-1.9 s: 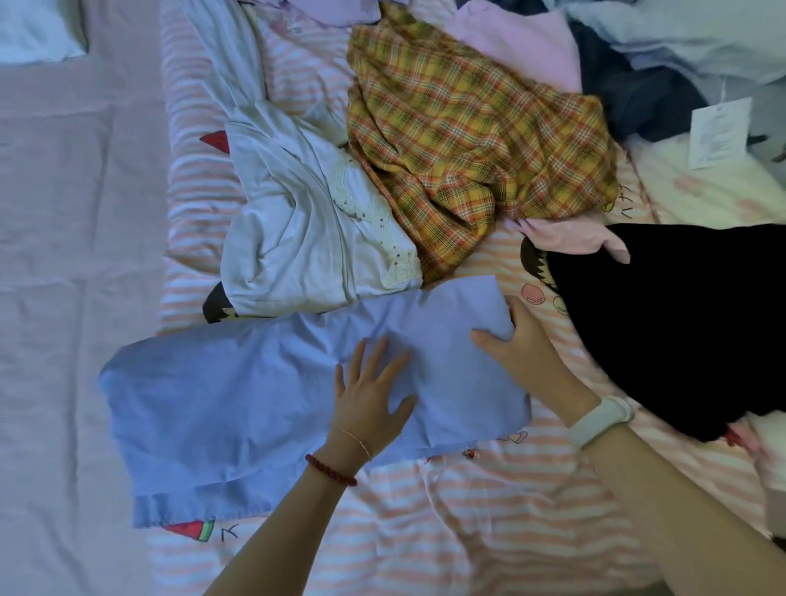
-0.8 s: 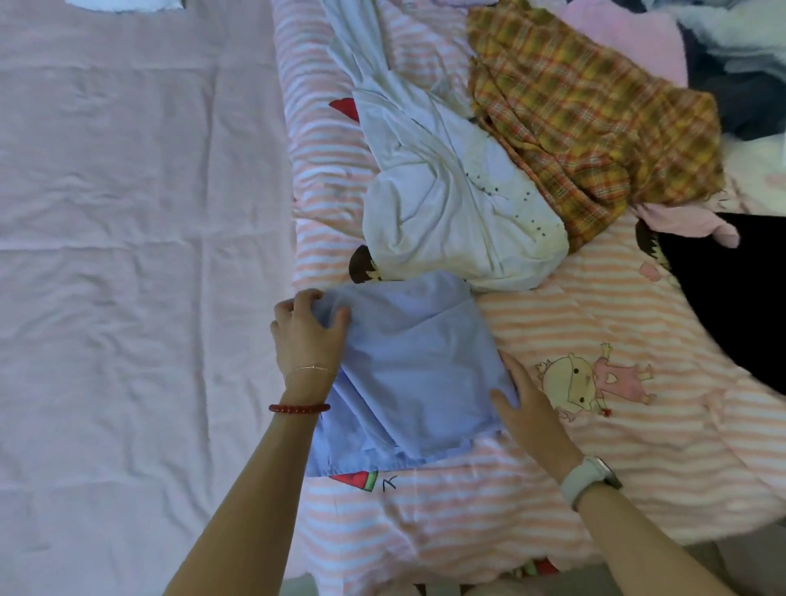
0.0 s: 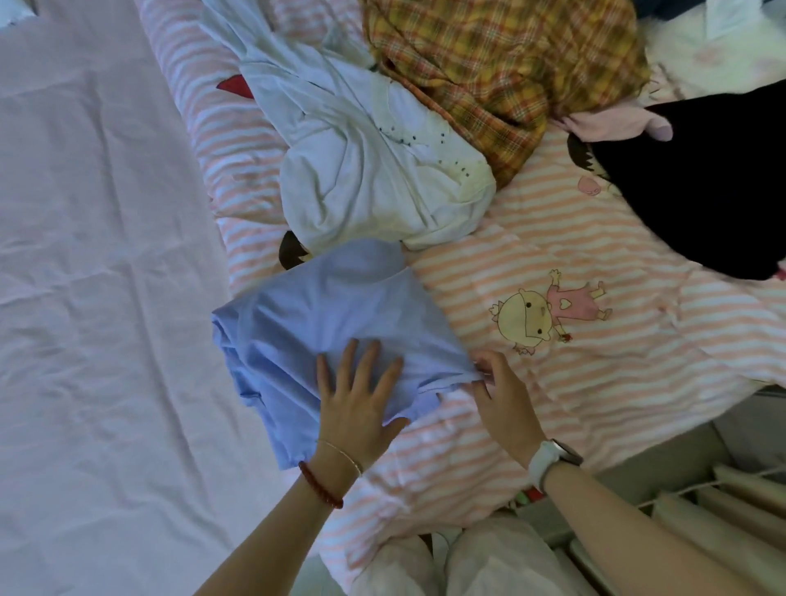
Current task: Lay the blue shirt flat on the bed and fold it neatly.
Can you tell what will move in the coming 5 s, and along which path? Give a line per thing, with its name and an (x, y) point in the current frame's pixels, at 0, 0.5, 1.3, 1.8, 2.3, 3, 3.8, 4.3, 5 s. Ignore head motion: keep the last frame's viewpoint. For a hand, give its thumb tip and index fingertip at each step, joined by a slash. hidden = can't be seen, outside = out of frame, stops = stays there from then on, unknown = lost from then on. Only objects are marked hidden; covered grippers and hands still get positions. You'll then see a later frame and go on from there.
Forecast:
blue shirt: (341, 342) (343, 348) (346, 357) (350, 345) (340, 352) (329, 356) (325, 354) (327, 356) (332, 354)
left hand: (395, 424)/(391, 372) (349, 467)/(338, 440) (379, 244)/(368, 254) (340, 346)/(303, 306) (266, 388)/(264, 398) (244, 325)/(243, 352) (265, 380)/(261, 402) (279, 381)/(276, 407) (286, 375)/(274, 387)
right hand: (468, 375)/(465, 359) (459, 431)/(452, 430) (406, 401)/(428, 401) (436, 399)/(433, 405) (436, 412)/(431, 410) (400, 378)/(403, 333) (364, 383)/(356, 343) (371, 395)/(366, 350) (380, 397)/(372, 355)

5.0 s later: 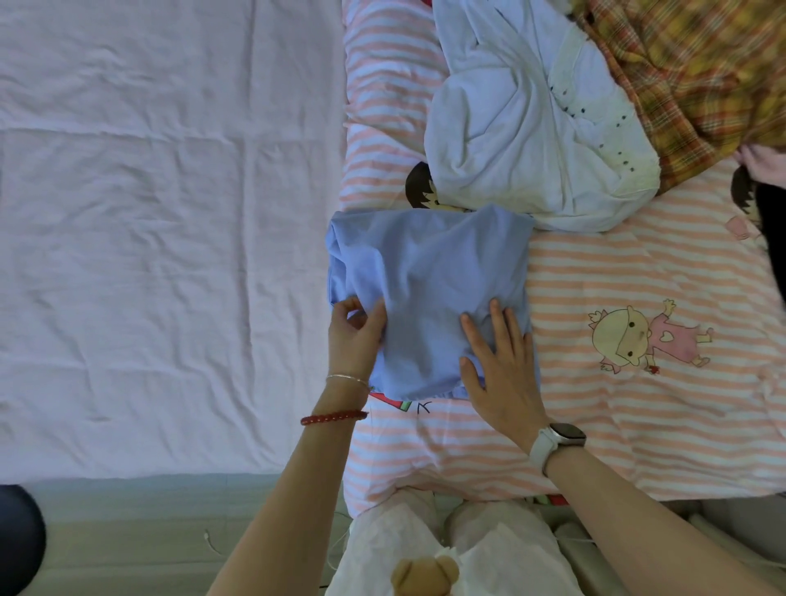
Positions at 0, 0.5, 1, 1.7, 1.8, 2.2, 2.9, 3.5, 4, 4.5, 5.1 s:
blue shirt: (432, 300) (430, 305) (427, 307) (433, 304) (429, 305) (437, 306) (432, 315) (432, 306) (433, 309) (463, 324) (287, 520)
left hand: (384, 303)/(373, 310) (339, 342)/(339, 334) (325, 335)/(328, 336) (336, 218)/(337, 231) (325, 220)/(333, 229) (337, 263)/(326, 270) (422, 259)/(415, 222) (369, 263)/(349, 267) (374, 267)/(352, 264) (369, 290)/(351, 290) (161, 533)/(139, 537)
right hand: (463, 357)/(464, 315) (464, 358)/(465, 318) (503, 361)/(526, 334) (525, 403)/(519, 397) (524, 409)/(514, 404) (535, 397)/(541, 385) (459, 263)/(455, 224) (501, 272)/(510, 282) (497, 281)/(505, 270) (526, 276)/(538, 251) (339, 426)/(323, 406)

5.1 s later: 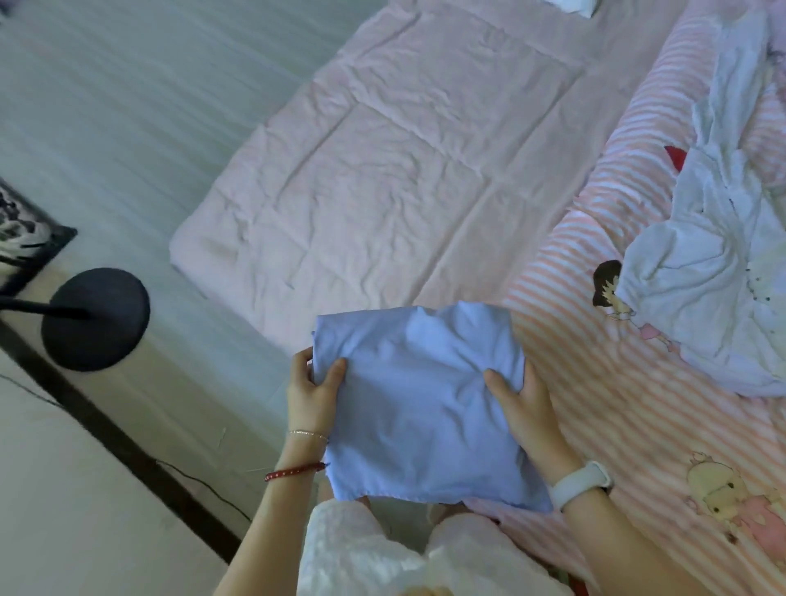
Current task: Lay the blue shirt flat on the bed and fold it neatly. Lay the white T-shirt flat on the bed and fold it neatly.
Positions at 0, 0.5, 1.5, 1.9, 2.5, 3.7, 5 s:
blue shirt: (420, 403) (156, 305) outside outside outside outside outside
left hand: (340, 358)/(328, 352) (78, 276)/(62, 276) outside outside outside outside outside
right hand: (485, 370)/(495, 345) (216, 261)/(214, 248) outside outside outside outside outside

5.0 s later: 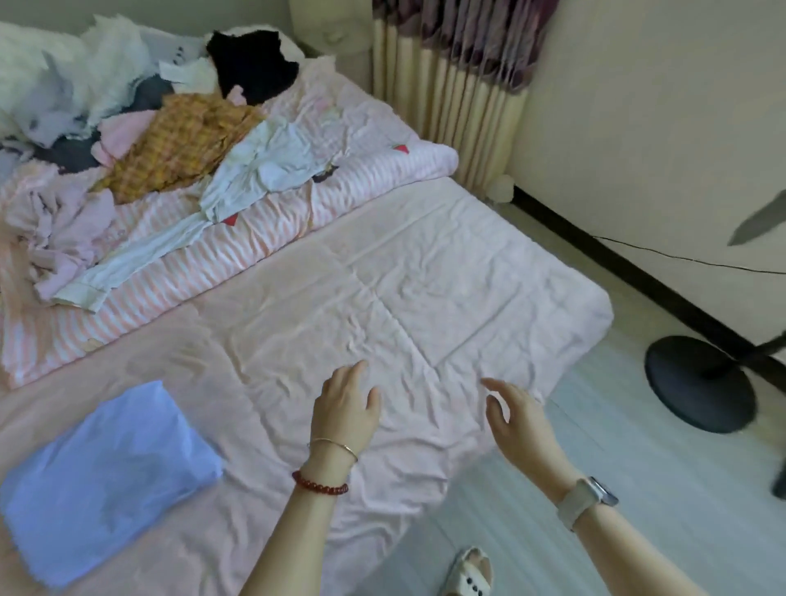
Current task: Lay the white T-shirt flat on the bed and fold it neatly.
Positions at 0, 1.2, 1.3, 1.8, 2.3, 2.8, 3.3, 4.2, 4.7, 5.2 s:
white long-sleeved T-shirt: (255, 170) (255, 170) (255, 170) (255, 170) (255, 170) (255, 170) (274, 162) (340, 154) (362, 143) (366, 143)
left hand: (373, 386)/(364, 357) (614, 170)/(601, 166) (604, 165)/(591, 162) (542, 114)/(527, 114) (404, 56)/(391, 59) (316, 119)/(296, 122) (315, 122)/(318, 124) (332, 117)/(315, 124) (363, 128)/(355, 128) (390, 128)/(396, 134)
right hand: (489, 403)/(479, 385) (690, 161)/(675, 168) (677, 149)/(672, 156) (577, 97)/(564, 101) (430, 39)/(419, 44) (325, 77)/(316, 84) (288, 119)/(279, 126) (345, 112)/(340, 119) (388, 92)/(383, 102) (355, 130)/(362, 141)

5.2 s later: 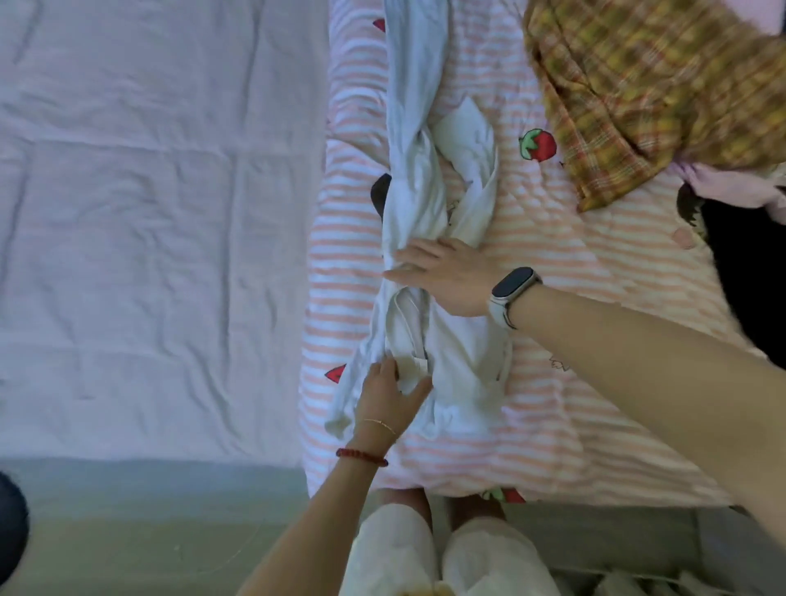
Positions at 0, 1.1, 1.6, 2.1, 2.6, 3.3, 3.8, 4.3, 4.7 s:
white long-sleeved T-shirt: (430, 307) outside hidden outside (468, 267) (481, 278) (491, 277) (498, 276) (485, 279)
left hand: (426, 376)/(403, 377) (555, 413)/(581, 407) unknown

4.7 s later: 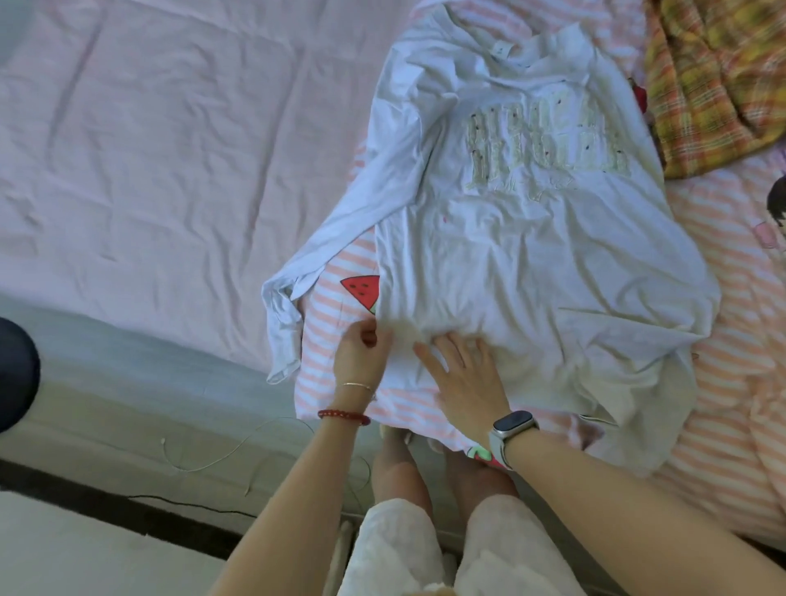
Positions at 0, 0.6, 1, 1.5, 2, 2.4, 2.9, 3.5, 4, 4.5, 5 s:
white long-sleeved T-shirt: (534, 221) (516, 227) (513, 238) (506, 233) (525, 247) (672, 249) (624, 199) (616, 212) (611, 185) (582, 160) (684, 120)
left hand: (387, 326)/(382, 326) (386, 387)/(379, 388) (329, 389)/(319, 384) (492, 355)/(491, 330) (624, 380)/(616, 352) outside/(785, 229) (763, 132)/(750, 118) (673, 138)/(670, 141) (643, 100)/(631, 97) (775, 38)/(772, 18) outside
right hand: (450, 412)/(429, 358) (439, 391)/(432, 355) (461, 406)/(450, 383) (606, 380)/(600, 371) (678, 382)/(673, 377) outside outside outside outside outside outside

